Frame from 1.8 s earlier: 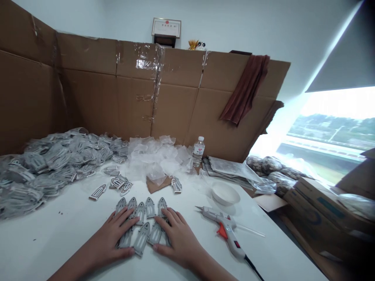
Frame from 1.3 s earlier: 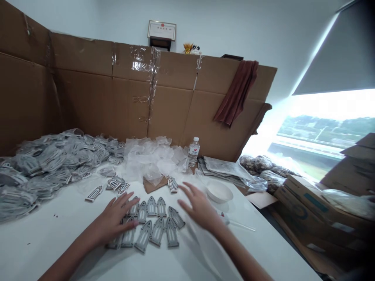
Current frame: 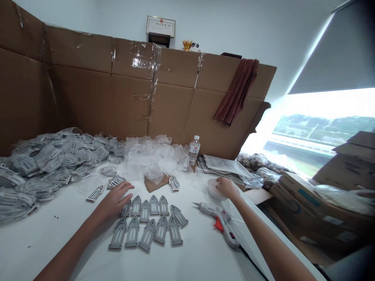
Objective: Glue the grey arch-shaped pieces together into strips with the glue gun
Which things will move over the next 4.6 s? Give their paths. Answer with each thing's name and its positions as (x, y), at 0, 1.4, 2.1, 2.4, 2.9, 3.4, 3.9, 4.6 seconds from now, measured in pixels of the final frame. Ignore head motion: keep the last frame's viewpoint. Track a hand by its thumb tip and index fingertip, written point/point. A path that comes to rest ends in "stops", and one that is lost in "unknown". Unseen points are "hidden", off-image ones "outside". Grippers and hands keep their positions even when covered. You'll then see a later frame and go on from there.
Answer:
small stack of translucent white sheets: (214, 184) (220, 171) (150, 201) (147, 200) (145, 200) (142, 196) (144, 197) (146, 204)
left hand: (132, 193)/(134, 189) (136, 196)/(138, 193) (151, 204)/(154, 200) (150, 201)/(149, 211) (149, 203)/(147, 211) (145, 197)/(143, 205) (147, 201)/(145, 209) (149, 206)/(146, 215)
right hand: (214, 183)/(217, 182) (223, 167)/(222, 171) (151, 195)/(150, 206) (149, 199)/(149, 193) (166, 185)/(166, 187) (161, 194)/(164, 198) (159, 195)/(161, 194) (151, 200)/(152, 202)

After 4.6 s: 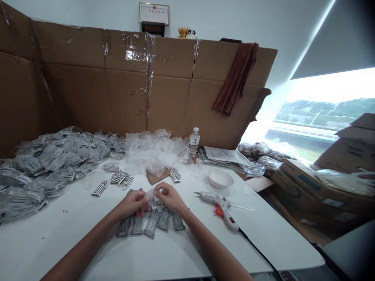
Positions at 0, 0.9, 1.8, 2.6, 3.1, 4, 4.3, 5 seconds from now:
small stack of translucent white sheets: (149, 195) (150, 195) (145, 189) (149, 192) (144, 186) (127, 176) stops
left hand: (152, 197)/(150, 206) (152, 198)/(150, 205) (147, 192)/(146, 199) (148, 196)/(147, 202) (145, 188)/(144, 194) (132, 176)/(134, 180) stops
right hand: (154, 192)/(155, 193) (154, 189)/(154, 191) (163, 182)/(162, 185) (157, 185)/(157, 187) (151, 193)/(150, 191) (148, 173)/(149, 175) (141, 183)/(144, 183) (140, 188)/(144, 187)

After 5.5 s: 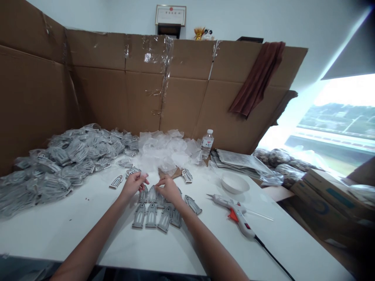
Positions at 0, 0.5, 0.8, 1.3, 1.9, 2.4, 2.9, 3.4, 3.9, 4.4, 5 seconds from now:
small stack of translucent white sheets: (144, 175) (147, 180) (150, 186) (148, 183) (144, 177) (148, 183) (147, 179) (138, 171) (143, 175) (147, 181) hidden
left hand: (147, 174)/(148, 178) (152, 182)/(151, 185) (154, 185)/(152, 188) (153, 184)/(150, 188) (147, 174)/(147, 179) (152, 179)/(152, 184) (150, 177)/(150, 181) (142, 169)/(142, 173) (148, 173)/(147, 179) (154, 182)/(151, 187) unknown
right hand: (154, 184)/(158, 184) (156, 180)/(158, 184) (157, 178)/(159, 183) (157, 178)/(158, 184) (149, 180)/(149, 183) (151, 179)/(153, 182) (157, 174)/(157, 177) (142, 201)/(143, 200) (151, 178)/(152, 182) (153, 179)/(154, 184) (148, 206)/(152, 204)

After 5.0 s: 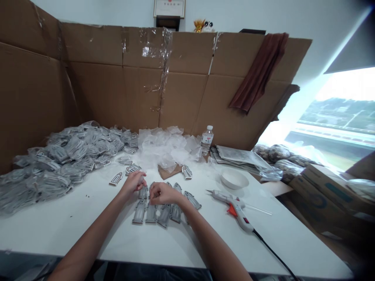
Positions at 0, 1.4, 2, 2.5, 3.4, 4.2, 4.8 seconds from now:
small stack of translucent white sheets: hidden (148, 182) (151, 186) (150, 185) (158, 197) (158, 198) (157, 200)
right hand: (148, 202)/(152, 200) (164, 193)/(169, 196) (162, 186)/(165, 190) (184, 202)/(182, 205) (166, 193)/(165, 194) (191, 201)/(189, 199) (161, 200)/(161, 202)

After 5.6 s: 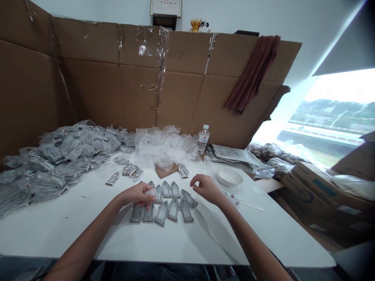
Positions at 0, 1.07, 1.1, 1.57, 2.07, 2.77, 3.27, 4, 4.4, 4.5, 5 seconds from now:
hot glue gun with red trigger: (233, 201) (233, 201) (233, 201) (233, 201) (233, 201) (232, 200) (233, 192) (225, 193) stops
left hand: (157, 198)/(152, 203) (157, 202)/(152, 204) (157, 202)/(152, 204) (158, 202)/(153, 204) (157, 194)/(152, 199) (158, 180)/(151, 190) (190, 202)/(189, 198) (192, 227)/(195, 208) (193, 233)/(196, 213) (193, 235)/(197, 215) (193, 225)/(195, 217)
right hand: (193, 188)/(191, 188) (158, 194)/(160, 192) (156, 194)/(158, 193) (160, 190)/(163, 191) unknown

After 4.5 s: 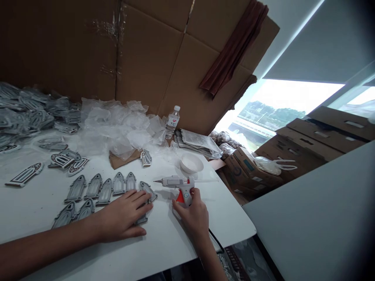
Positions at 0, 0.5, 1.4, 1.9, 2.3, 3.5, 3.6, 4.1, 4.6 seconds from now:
grey arch-shaped piece: (148, 192) (147, 193) (158, 198) (159, 198) (150, 189) stops
left hand: (145, 233)/(153, 207) (144, 224)/(150, 211) (144, 217)/(151, 208) (146, 229)/(160, 212) (146, 218)/(153, 201) (145, 222)/(153, 206) (145, 222)/(153, 207) (143, 223)/(151, 209) (143, 223)/(149, 210)

